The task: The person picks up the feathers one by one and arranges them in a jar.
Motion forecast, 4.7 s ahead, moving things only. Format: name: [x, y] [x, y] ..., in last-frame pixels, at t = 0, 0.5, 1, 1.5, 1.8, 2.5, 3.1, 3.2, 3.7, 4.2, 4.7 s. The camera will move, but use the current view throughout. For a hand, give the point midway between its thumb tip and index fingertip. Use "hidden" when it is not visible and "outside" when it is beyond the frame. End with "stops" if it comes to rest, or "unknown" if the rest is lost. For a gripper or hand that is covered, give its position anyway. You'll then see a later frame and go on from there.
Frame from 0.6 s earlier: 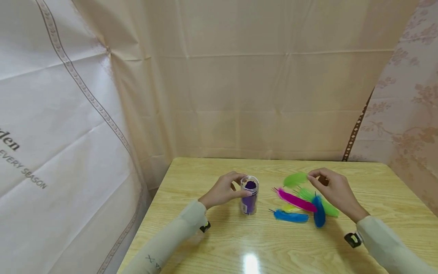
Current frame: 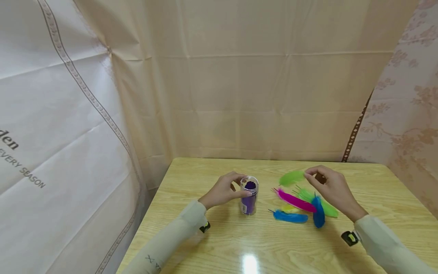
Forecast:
green feather: [292, 178] [288, 177] [285, 176] [281, 174] [278, 174] [272, 171] [265, 173] [264, 173] [257, 178] [252, 180] [249, 185]
right hand: [306, 176] [303, 175] [300, 174] [297, 171] [294, 171] [289, 168] [282, 169] [280, 170] [271, 173] [264, 176] [256, 180]

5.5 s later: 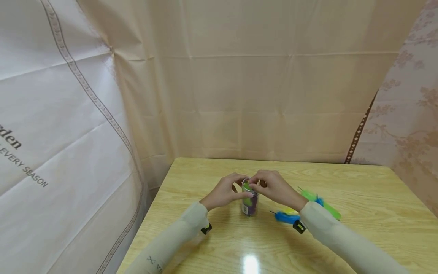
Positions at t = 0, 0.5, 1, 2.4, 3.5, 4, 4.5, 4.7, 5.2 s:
green feather: [325, 207] [325, 207] [325, 207] [325, 207] [318, 203] [318, 203] [317, 201] [319, 199] [318, 195]
right hand: [250, 186] [257, 180] [284, 182] [324, 197] [332, 214] [330, 213] [332, 202] [334, 198] [337, 191]

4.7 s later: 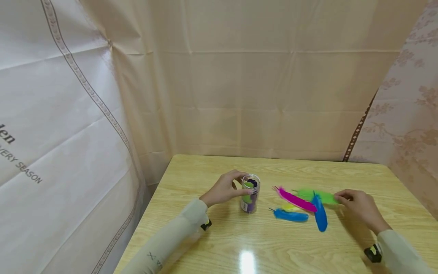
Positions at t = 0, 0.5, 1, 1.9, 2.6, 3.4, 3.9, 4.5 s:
green feather: [321, 198] [320, 193] [320, 193] [320, 191] [321, 184] [318, 181] [315, 181] [307, 177]
right hand: [334, 196] [337, 190] [336, 190] [338, 183] [338, 177] [331, 172] [326, 170] [318, 166]

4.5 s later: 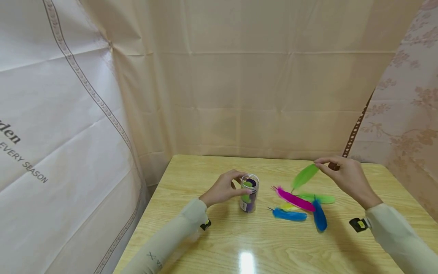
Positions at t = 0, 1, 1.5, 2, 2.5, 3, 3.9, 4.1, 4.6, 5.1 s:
green feather: [305, 176] [288, 166] [283, 162] [274, 159] [264, 161] [256, 173] [251, 188] stops
right hand: [316, 165] [302, 153] [295, 150] [287, 145] [275, 148] [265, 162] [254, 178] [253, 179] [253, 181] [269, 177]

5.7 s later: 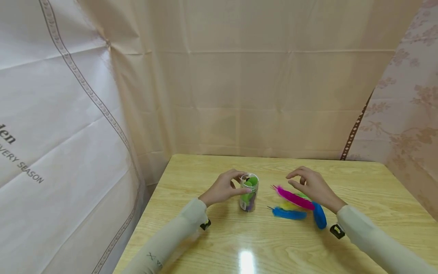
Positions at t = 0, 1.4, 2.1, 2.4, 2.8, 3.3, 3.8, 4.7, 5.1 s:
right hand: [288, 180] [315, 189] [322, 194] [322, 195] [321, 199] [322, 199] [325, 200] [329, 201] [330, 197]

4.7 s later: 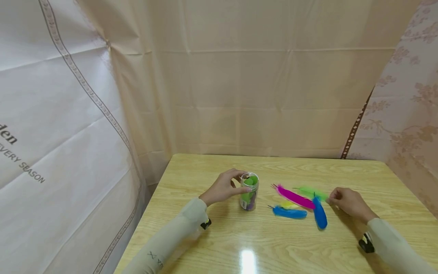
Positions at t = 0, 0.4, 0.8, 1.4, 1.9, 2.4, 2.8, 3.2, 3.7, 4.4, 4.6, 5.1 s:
green feather: [314, 194] [316, 192] [314, 188] [310, 184] [307, 181] [303, 179] [302, 177] [299, 175] [297, 174] [293, 171] [291, 171] [288, 170]
right hand: [329, 200] [330, 196] [330, 190] [327, 183] [324, 179] [322, 178] [320, 176] [317, 174] [315, 172] [311, 169] [309, 169] [307, 167]

